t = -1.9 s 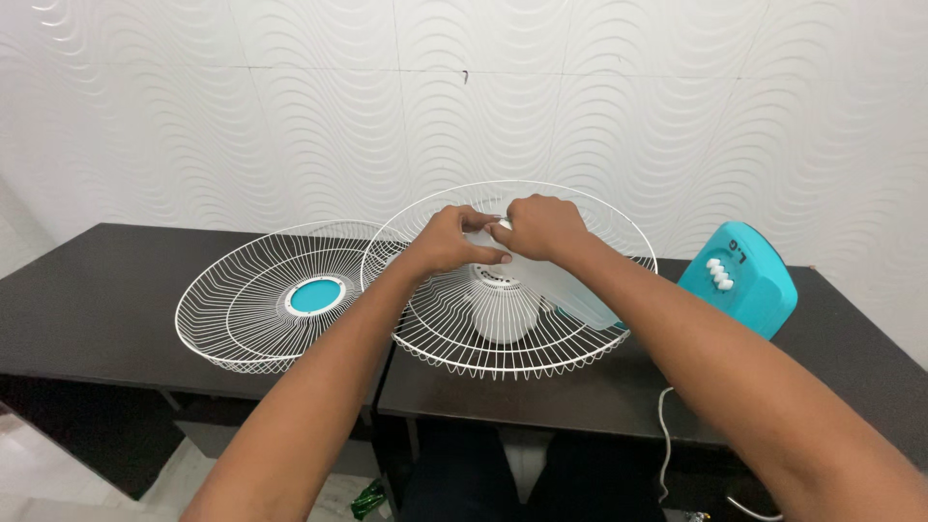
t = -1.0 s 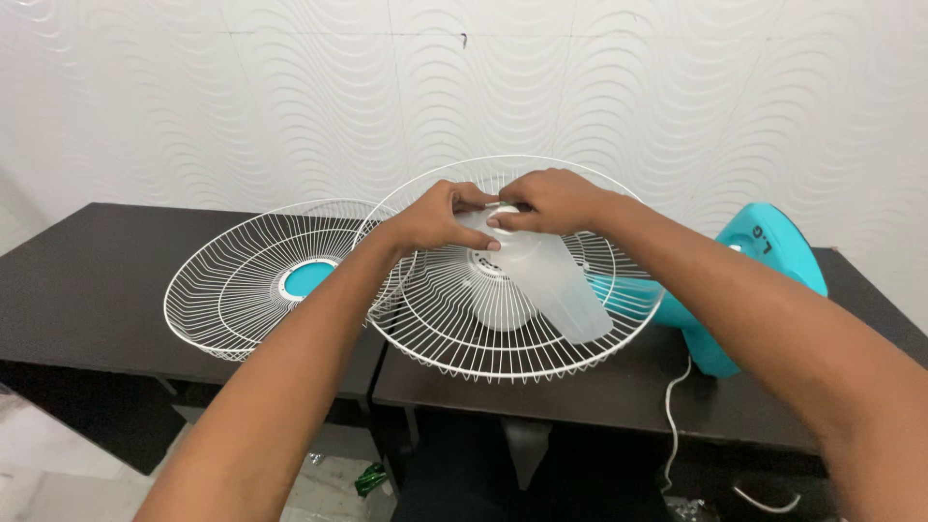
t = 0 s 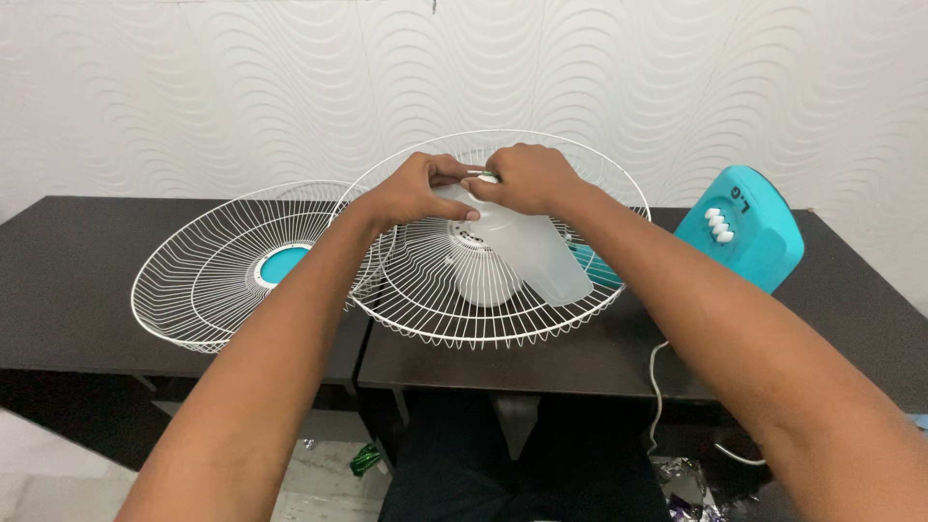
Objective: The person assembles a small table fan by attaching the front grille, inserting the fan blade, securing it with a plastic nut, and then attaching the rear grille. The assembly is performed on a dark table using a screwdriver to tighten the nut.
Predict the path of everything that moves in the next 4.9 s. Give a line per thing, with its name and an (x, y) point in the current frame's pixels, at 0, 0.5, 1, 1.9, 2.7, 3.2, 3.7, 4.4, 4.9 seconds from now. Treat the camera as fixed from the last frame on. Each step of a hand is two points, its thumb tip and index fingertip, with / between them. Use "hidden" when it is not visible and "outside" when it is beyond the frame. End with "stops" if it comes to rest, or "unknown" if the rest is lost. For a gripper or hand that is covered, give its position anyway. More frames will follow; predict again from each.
white wire grille with teal badge: (278, 265) (278, 265) (278, 265) (273, 255) outside (496, 134) (490, 164) (489, 191) (486, 199)
green screwdriver: (481, 174) (482, 177) hidden hidden (606, 133) (699, 141) hidden hidden hidden
teal table fan body with rear grille: (609, 268) (609, 268) (609, 268) (609, 268) (609, 268) (609, 268) (609, 268) (650, 279) (648, 276)
left hand: (471, 220)/(482, 180) (470, 221)/(477, 175) (467, 222)/(460, 166) (313, 297)/(302, 278) outside/(84, 4) (331, 160)/(342, 138) (353, 184)/(324, 183) (349, 201)/(344, 207) (345, 210)/(346, 213)
right hand: (470, 188)/(497, 183) (475, 193)/(494, 181) (478, 191)/(511, 187) (447, 233)/(484, 225) (569, 123)/(595, 107) (650, 125)/(638, 142) (638, 147)/(637, 150) (640, 158)/(643, 211) (636, 165)/(632, 185)

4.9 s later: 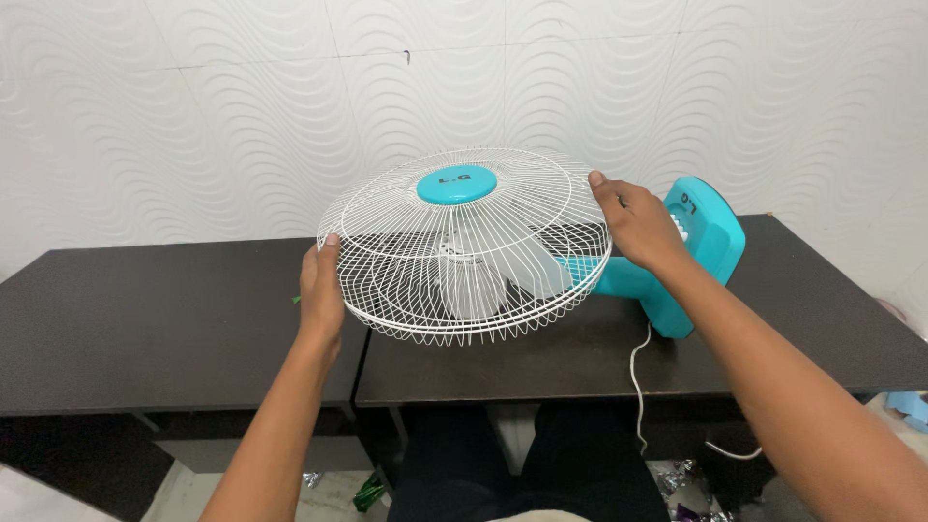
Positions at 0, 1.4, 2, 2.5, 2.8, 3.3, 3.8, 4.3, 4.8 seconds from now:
green screwdriver: hidden (620, 200) hidden hidden hidden hidden (600, 163) (525, 182) (576, 178)
left hand: (331, 235)/(333, 239) (332, 234)/(334, 239) (334, 228)/(335, 234) (334, 226)/(324, 229) (329, 231)/(322, 230) (322, 232)/(310, 229) (459, 210)/(450, 177) (503, 212)/(500, 202) (498, 216)/(490, 183)
right hand: (593, 178)/(595, 196) (598, 173)/(606, 216) (601, 164)/(610, 213) (602, 167)/(601, 200) (604, 167)/(601, 195) (616, 161)/(611, 186) (583, 134)/(567, 142) (536, 163)/(519, 157) (537, 188)/(561, 169)

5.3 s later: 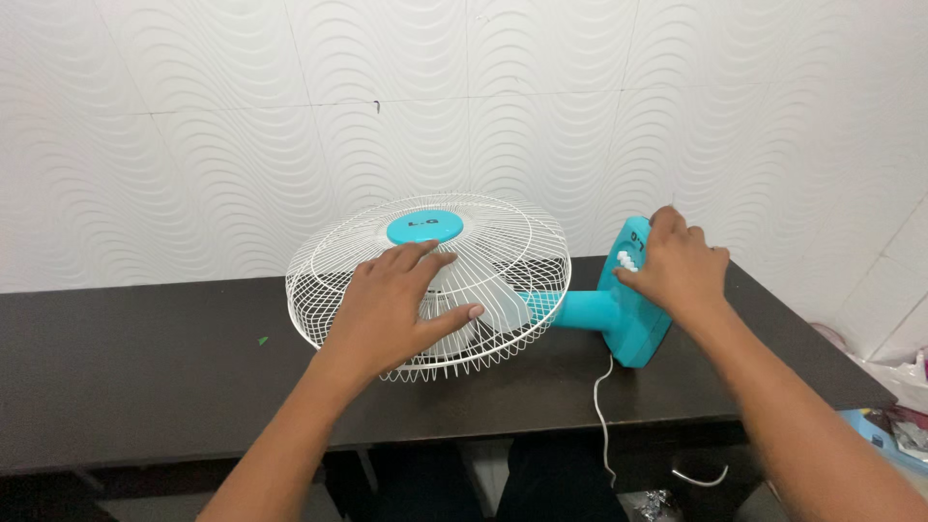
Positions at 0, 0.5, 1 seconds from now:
green screwdriver: (597, 214) (650, 201) (702, 188)
left hand: (479, 311)/(446, 259) (493, 327)/(461, 266) (487, 323)/(454, 264)
right hand: (622, 275)/(665, 226) (638, 266)/(655, 227) (628, 238)/(707, 179)

